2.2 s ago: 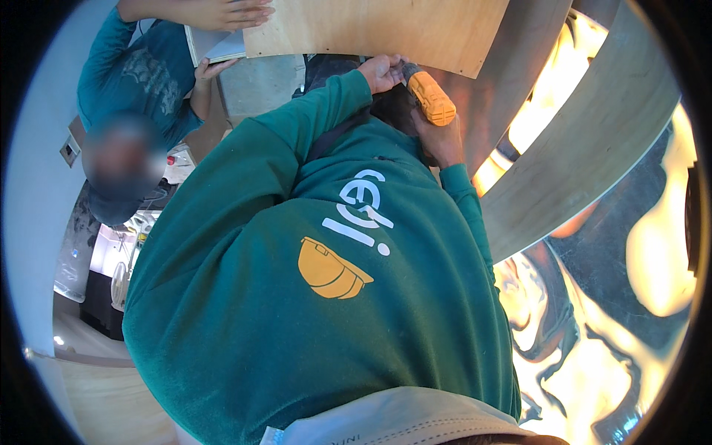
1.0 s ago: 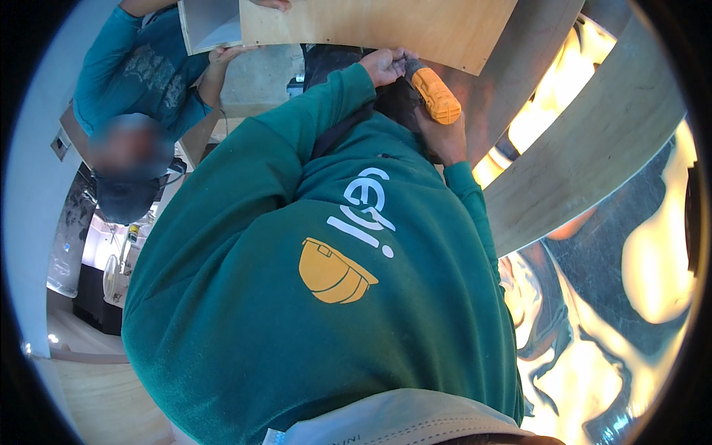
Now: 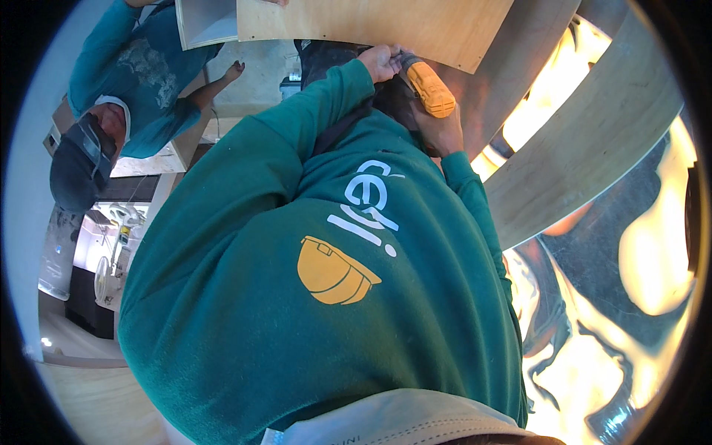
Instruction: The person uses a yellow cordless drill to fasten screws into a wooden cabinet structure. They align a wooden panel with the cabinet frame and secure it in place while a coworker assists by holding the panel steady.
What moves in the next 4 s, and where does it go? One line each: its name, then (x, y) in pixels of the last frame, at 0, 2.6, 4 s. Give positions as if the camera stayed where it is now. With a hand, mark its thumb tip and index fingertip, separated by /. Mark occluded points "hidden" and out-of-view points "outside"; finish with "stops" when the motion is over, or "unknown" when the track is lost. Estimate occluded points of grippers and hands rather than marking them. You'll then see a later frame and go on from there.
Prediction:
yellow cordless drill: (428, 88) (432, 69) (424, 64)
left hand: (396, 45)/(404, 49) (464, 88)/(455, 84) (451, 76)/(443, 73)
right hand: (414, 100)/(421, 91) (434, 95)/(436, 77) (425, 84)/(429, 62)

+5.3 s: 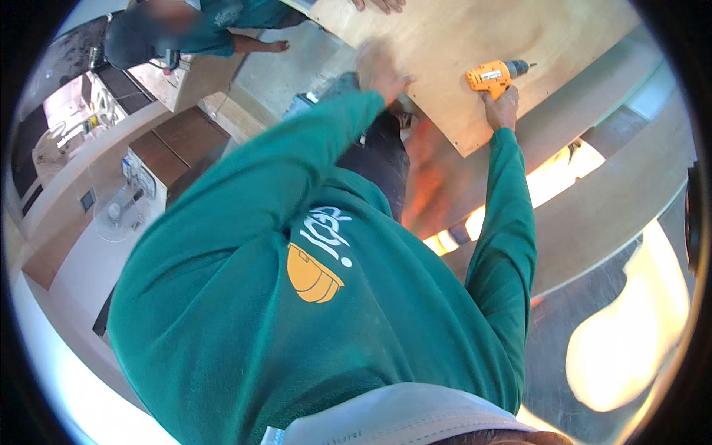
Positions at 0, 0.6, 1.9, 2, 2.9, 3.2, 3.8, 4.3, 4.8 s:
yellow cordless drill: (493, 78) (499, 91) (506, 58) (504, 54) (502, 64) stops
left hand: (410, 80)/(384, 45) (422, 77)/(425, 92) (339, 178)/(341, 177) (336, 176)/(338, 174) (306, 94)/(309, 91) (314, 114)/(317, 114) (316, 133)/(321, 136) (292, 139)/(296, 147) (297, 131)/(295, 154)
right hand: (484, 93)/(507, 89) (484, 104)/(510, 100) (498, 67)/(527, 65) (498, 65)/(529, 62) unknown

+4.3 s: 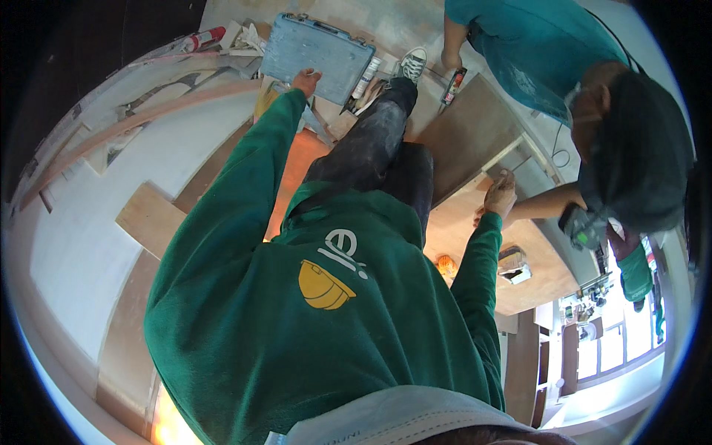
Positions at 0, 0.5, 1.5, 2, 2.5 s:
left hand: (321, 74)/(311, 72) (327, 51)/(296, 53) (331, 49)/(303, 49) (346, 19)/(337, 8) outside
right hand: (506, 172)/(506, 172) (506, 174)/(503, 177) (499, 191)/(501, 188) (518, 174)/(515, 176) (517, 182)/(518, 196)

